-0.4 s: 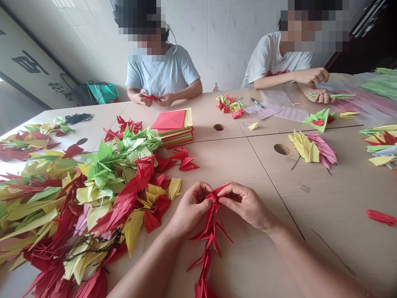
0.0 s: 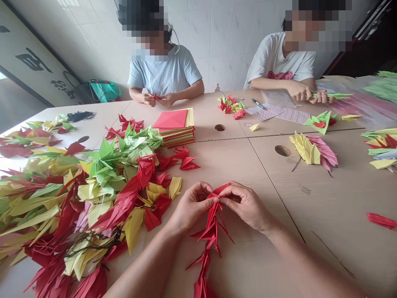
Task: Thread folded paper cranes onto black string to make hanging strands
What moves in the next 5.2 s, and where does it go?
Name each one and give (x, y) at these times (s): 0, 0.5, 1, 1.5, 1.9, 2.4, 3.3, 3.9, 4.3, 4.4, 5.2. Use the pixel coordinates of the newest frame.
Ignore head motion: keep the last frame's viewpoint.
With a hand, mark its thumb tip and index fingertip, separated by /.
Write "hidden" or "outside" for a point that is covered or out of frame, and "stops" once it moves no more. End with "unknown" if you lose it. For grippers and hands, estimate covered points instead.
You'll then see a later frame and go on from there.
strand of red paper cranes: (209, 235) (209, 235) (209, 235) (209, 236) (211, 235) (210, 235) (209, 238) (208, 237) (210, 238) (210, 239) (210, 245)
left hand: (220, 198)/(212, 194) (220, 198)/(212, 195) (221, 198)/(214, 197) (221, 197)/(214, 196) (217, 193)/(213, 190) (217, 194)/(214, 193) (223, 199)/(217, 199) (222, 199)/(218, 199) (222, 200)/(218, 196) (223, 201)/(218, 196) (224, 205)/(218, 201)
right hand: (218, 198)/(217, 201) (219, 199)/(217, 202) (219, 198)/(218, 202) (218, 199)/(217, 203) (222, 194)/(220, 197) (221, 193)/(223, 178) (218, 199)/(223, 203) (221, 198)/(223, 201) (221, 198)/(224, 200) (222, 198)/(224, 201) (221, 200)/(225, 204)

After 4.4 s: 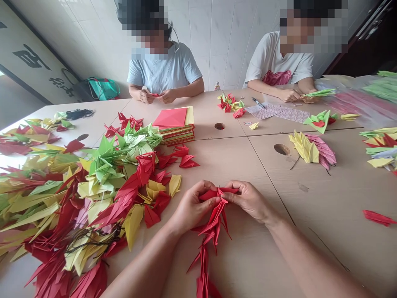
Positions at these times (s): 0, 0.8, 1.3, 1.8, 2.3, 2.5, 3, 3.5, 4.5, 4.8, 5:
left hand: (222, 198)/(217, 193) (223, 202)/(217, 198) (223, 198)/(215, 193) (219, 193)/(212, 192) (220, 193)/(211, 195) (218, 192)/(211, 194) stops
right hand: (221, 195)/(223, 198) (220, 197)/(224, 201) (220, 196)/(221, 198) (219, 195)/(218, 195) (218, 199)/(218, 197) (217, 197)/(220, 199) (217, 198)/(221, 200) (217, 198)/(217, 199) (219, 195)/(212, 191) (219, 196)/(214, 195) (218, 195)/(217, 197)

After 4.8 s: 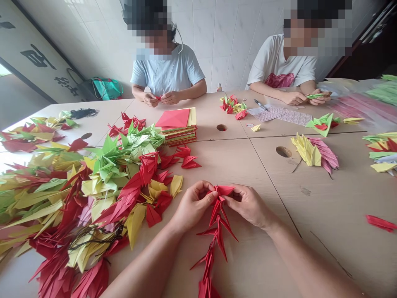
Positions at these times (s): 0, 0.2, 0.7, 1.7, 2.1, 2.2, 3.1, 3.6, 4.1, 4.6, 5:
strand of red paper cranes: (215, 235) (215, 235) (212, 231) (219, 236) (220, 233) (220, 233) (218, 234) (223, 236) stops
left hand: (220, 191)/(215, 193) (220, 191)/(215, 193) (215, 195)/(213, 184) (217, 192)/(210, 174) (219, 200)/(211, 175) (216, 201)/(211, 175) (214, 198)/(217, 189) (217, 198)/(220, 195) (213, 196)/(218, 192) (219, 198)/(219, 193) (218, 194)/(214, 192)
right hand: (220, 197)/(215, 196) (220, 196)/(218, 199) (224, 186)/(222, 188) (226, 186)/(231, 187) (226, 186)/(228, 188) (226, 186)/(226, 188) (221, 196)/(217, 193) (222, 195)/(220, 194) (223, 189)/(223, 188) (225, 191)/(221, 194) (223, 192)/(220, 194)

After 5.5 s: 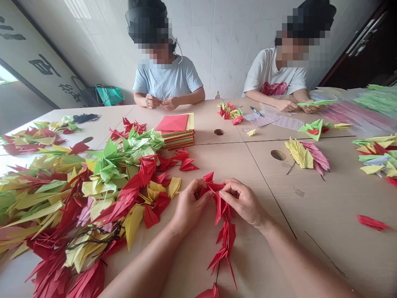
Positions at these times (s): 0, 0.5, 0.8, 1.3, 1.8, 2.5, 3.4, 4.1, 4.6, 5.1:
strand of red paper cranes: (226, 234) (226, 236) (221, 236) (220, 237) (221, 238) (216, 237) (216, 238) (219, 237) (217, 235) (222, 233)
left hand: (213, 192)/(209, 192) (216, 193)/(209, 192) (216, 192)/(211, 194) (217, 193)/(211, 195) (219, 195)/(211, 194) (219, 197)/(214, 192) (217, 196)/(213, 194) (216, 193)/(212, 189) (207, 185)/(203, 186) (214, 193)/(212, 191)
right hand: (220, 192)/(223, 200) (219, 194)/(220, 196) (220, 192)/(219, 201) (216, 196)/(215, 197) (218, 195)/(217, 199) (220, 193)/(220, 198) (221, 195)/(219, 199) (219, 192)/(219, 195) (219, 197)/(214, 190) (221, 187)/(219, 190)

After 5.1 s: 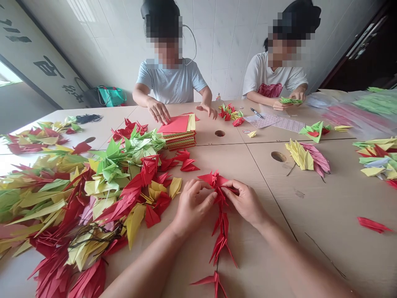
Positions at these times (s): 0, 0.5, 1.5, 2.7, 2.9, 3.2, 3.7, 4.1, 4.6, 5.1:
left hand: (214, 193)/(212, 191) (204, 194)/(212, 189) (218, 200)/(213, 195) (217, 198)/(216, 189) (217, 197)/(216, 190) (218, 199)/(216, 191) (220, 200)/(215, 192) (220, 199)/(213, 194) (220, 198)/(217, 198) (220, 198)/(214, 199)

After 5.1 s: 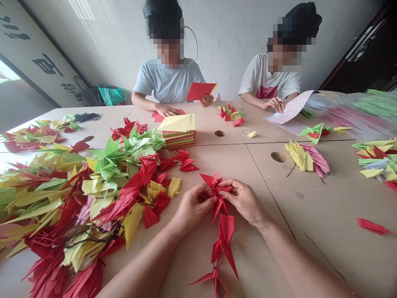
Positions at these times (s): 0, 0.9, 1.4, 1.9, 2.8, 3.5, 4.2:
strand of red paper cranes: (226, 234) (219, 229) (216, 228) (217, 228) (217, 227) (216, 224) (210, 219)
left hand: (220, 198)/(214, 199) (214, 188)/(208, 191) (214, 191)/(207, 192) (213, 189)/(207, 191) (214, 189)/(209, 191) (213, 190)/(206, 185) (212, 188)/(201, 187)
right hand: (217, 191)/(217, 187) (217, 192)/(221, 193) (216, 195)/(213, 194) (217, 195)/(214, 198) (217, 193)/(215, 194) (221, 187)/(221, 192) (220, 189)/(215, 188)

